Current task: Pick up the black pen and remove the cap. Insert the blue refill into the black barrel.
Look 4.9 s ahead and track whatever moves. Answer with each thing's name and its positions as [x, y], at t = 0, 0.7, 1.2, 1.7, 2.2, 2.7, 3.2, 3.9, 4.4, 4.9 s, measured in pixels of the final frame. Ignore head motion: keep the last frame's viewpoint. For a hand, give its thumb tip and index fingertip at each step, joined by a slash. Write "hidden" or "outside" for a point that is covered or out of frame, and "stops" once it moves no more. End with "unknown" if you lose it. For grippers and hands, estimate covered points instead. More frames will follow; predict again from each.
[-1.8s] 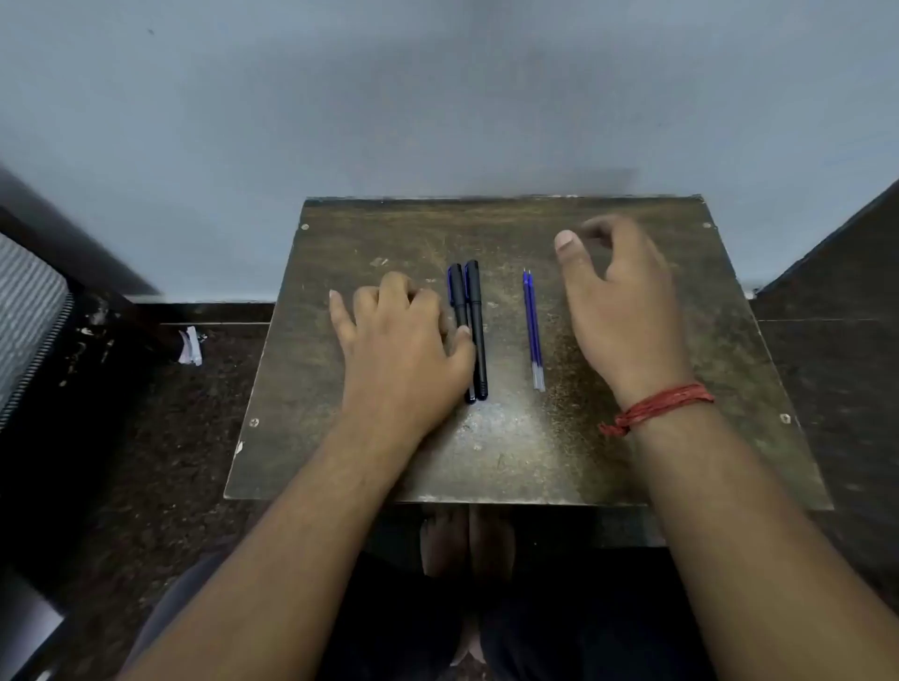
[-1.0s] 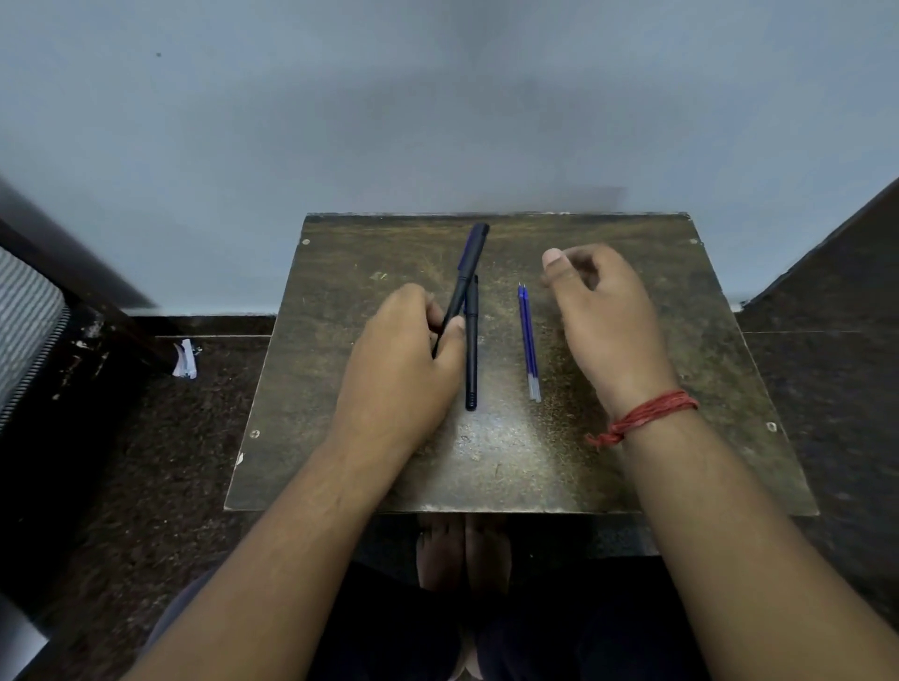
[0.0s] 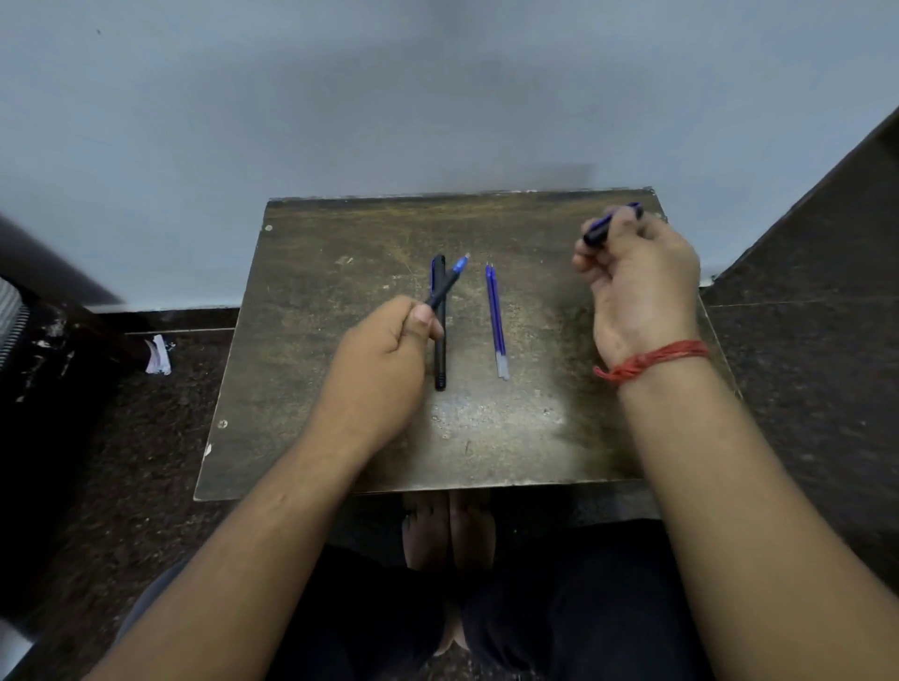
black pen: [435, 296] [420, 274] [454, 290] [454, 287] [453, 287] [450, 285] [451, 285] stops
black pen cap with blue clip: [610, 225] [533, 294] hidden hidden hidden hidden hidden hidden hidden hidden
black pen grip with blue tip: [451, 277] [430, 253] [466, 274] [474, 262] stops
left hand: [419, 306]/[439, 341] [404, 283]/[428, 314] [439, 298]/[452, 324] [441, 288]/[461, 322] [441, 282]/[468, 321] [436, 287]/[466, 317] stops
right hand: [613, 217]/[598, 222] [537, 271]/[551, 280] [473, 247]/[475, 268] [459, 249]/[458, 271] [461, 244]/[458, 253] [467, 253]/[470, 247] [481, 259]/[472, 244] [466, 254]/[478, 264] stops

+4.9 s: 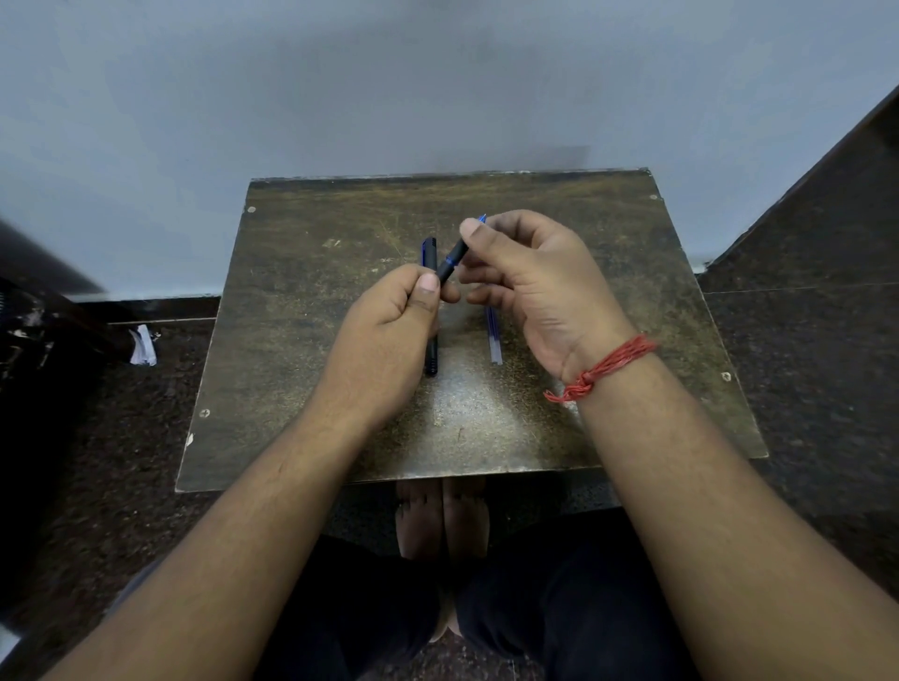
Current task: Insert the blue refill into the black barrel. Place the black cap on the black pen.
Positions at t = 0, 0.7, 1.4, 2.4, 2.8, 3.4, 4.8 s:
black pen grip with blue tip: [464, 244] [467, 245] [580, 198] hidden hidden [559, 278] [559, 278]
blue pen refill: hidden hidden [472, 240] [459, 239] [468, 237] [555, 217] [580, 264]
right hand: [464, 231]/[474, 238] [475, 243]/[462, 236] [588, 190]/[581, 180] [520, 208]/[515, 225] [448, 256]/[455, 268] [579, 195]/[587, 204] [585, 246]/[587, 249]

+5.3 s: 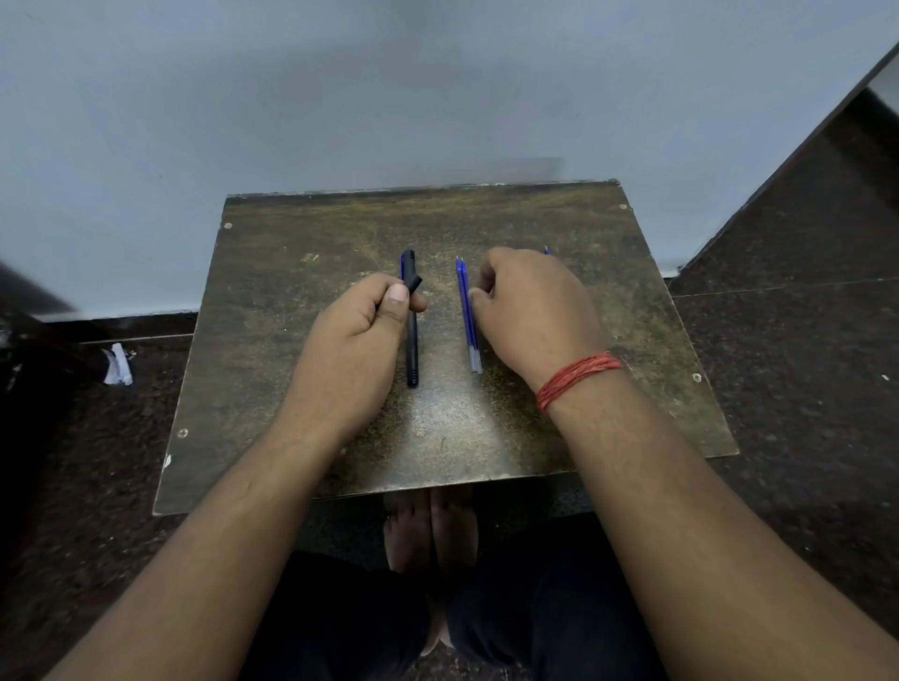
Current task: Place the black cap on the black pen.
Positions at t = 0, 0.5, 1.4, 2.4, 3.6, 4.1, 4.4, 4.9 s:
blue pen refill: [471, 315] [473, 311] [457, 277] [487, 237] [440, 259] [436, 268] [439, 258] [440, 257]
right hand: [478, 280]/[485, 284] [483, 300]/[486, 303] [458, 284]/[477, 297] [483, 236]/[493, 232] [444, 248]/[447, 255] [445, 255]/[437, 261] [509, 220]/[503, 231] [540, 264]/[541, 265]

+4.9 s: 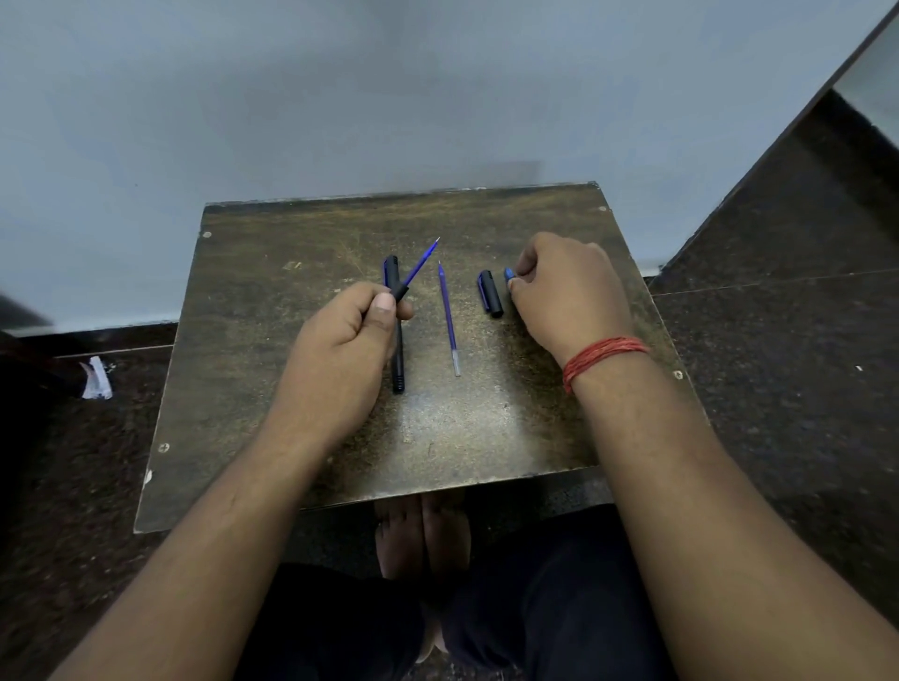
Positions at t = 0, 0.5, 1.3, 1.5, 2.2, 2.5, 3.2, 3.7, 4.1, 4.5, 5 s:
black pen grip with blue tip: [510, 278] [453, 256] [466, 233] [460, 235] [461, 240] [457, 245] [430, 270] stops
left hand: [382, 294]/[409, 319] [382, 295]/[409, 318] [390, 300]/[414, 323] [387, 299]/[411, 322] [388, 300]/[411, 324] [391, 300]/[415, 324] [392, 303]/[415, 324] [396, 301]/[416, 323] stops
right hand: [523, 267]/[523, 268] [462, 264]/[448, 256] [467, 231]/[468, 221] [459, 239]/[458, 228] [465, 249]/[455, 230] [460, 255]/[449, 236] [426, 275]/[424, 269] [440, 257]/[430, 248] [433, 249]/[439, 254] [430, 248]/[449, 266] [434, 244]/[449, 265]

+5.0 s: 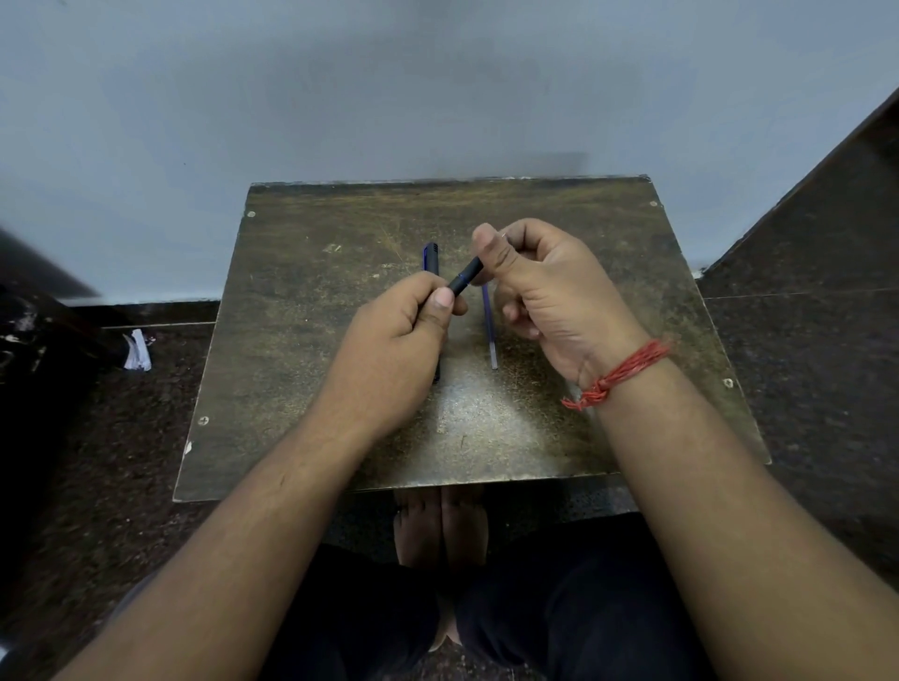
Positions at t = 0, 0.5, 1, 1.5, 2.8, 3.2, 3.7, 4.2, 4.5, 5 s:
black pen: [458, 284] [458, 284] [458, 285] [456, 279] [435, 269] [450, 280] [449, 284] [428, 274] [431, 282] [549, 272]
black pen cap with blue clip: hidden hidden hidden hidden [512, 259] [540, 219] [477, 249] [452, 235] [461, 237] [549, 226]
black pen grip with blue tip: [476, 264] [478, 263] [479, 261] [475, 255] [453, 244] [470, 257] hidden hidden hidden hidden
left hand: [443, 290]/[462, 313] [445, 290]/[464, 315] [440, 287]/[462, 315] [449, 289]/[459, 309] [428, 281]/[438, 304] [440, 290]/[447, 310] [441, 295]/[446, 308] [426, 283]/[430, 299] [434, 288]/[439, 296] [419, 274]/[420, 299]
right hand: [480, 231]/[494, 254] [473, 238]/[491, 258] [472, 251]/[488, 256] [481, 239]/[472, 246] [509, 269]/[509, 260] [531, 215]/[545, 213] [465, 255]/[478, 231] [435, 262]/[454, 210] [436, 266]/[448, 263] [545, 244]/[553, 229]

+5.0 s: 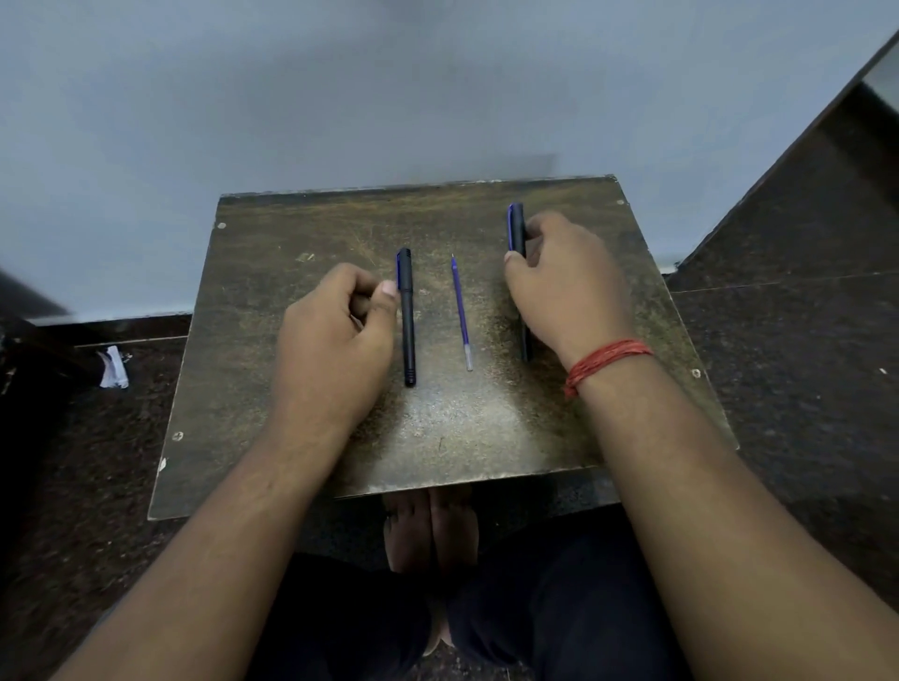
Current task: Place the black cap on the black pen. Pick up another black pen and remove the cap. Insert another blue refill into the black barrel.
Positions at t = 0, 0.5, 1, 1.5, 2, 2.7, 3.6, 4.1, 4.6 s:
black pen: [518, 274] [514, 295] [533, 357] [533, 357] [533, 357] [533, 357] [533, 357] hidden hidden
black pen cap with blue clip: [515, 229] [505, 254] [501, 248] [501, 248] [501, 248] [501, 248] [501, 248] hidden hidden
black pen: [407, 317] [407, 317] [403, 315] [398, 305] [435, 286] [436, 280] [372, 256] [372, 256] [427, 279]
black pen cap with blue clip: [405, 270] [405, 270] [397, 270] [398, 260] [463, 229] [458, 249] [422, 306] [423, 323] [423, 323]
left hand: [389, 281]/[391, 305] [409, 309]/[397, 323] [421, 318]/[390, 333] [404, 314]/[384, 334] [438, 308]/[416, 311] [424, 280]/[439, 316] [355, 263]/[391, 294] [357, 262]/[390, 295] [414, 291]/[433, 307]
right hand: [513, 246]/[521, 231] [505, 253]/[526, 241] [487, 242]/[499, 235] [491, 236]/[497, 230] [458, 232]/[461, 243] [453, 244]/[455, 247] [419, 278]/[435, 278] [433, 251]/[443, 260] [437, 234]/[441, 254]

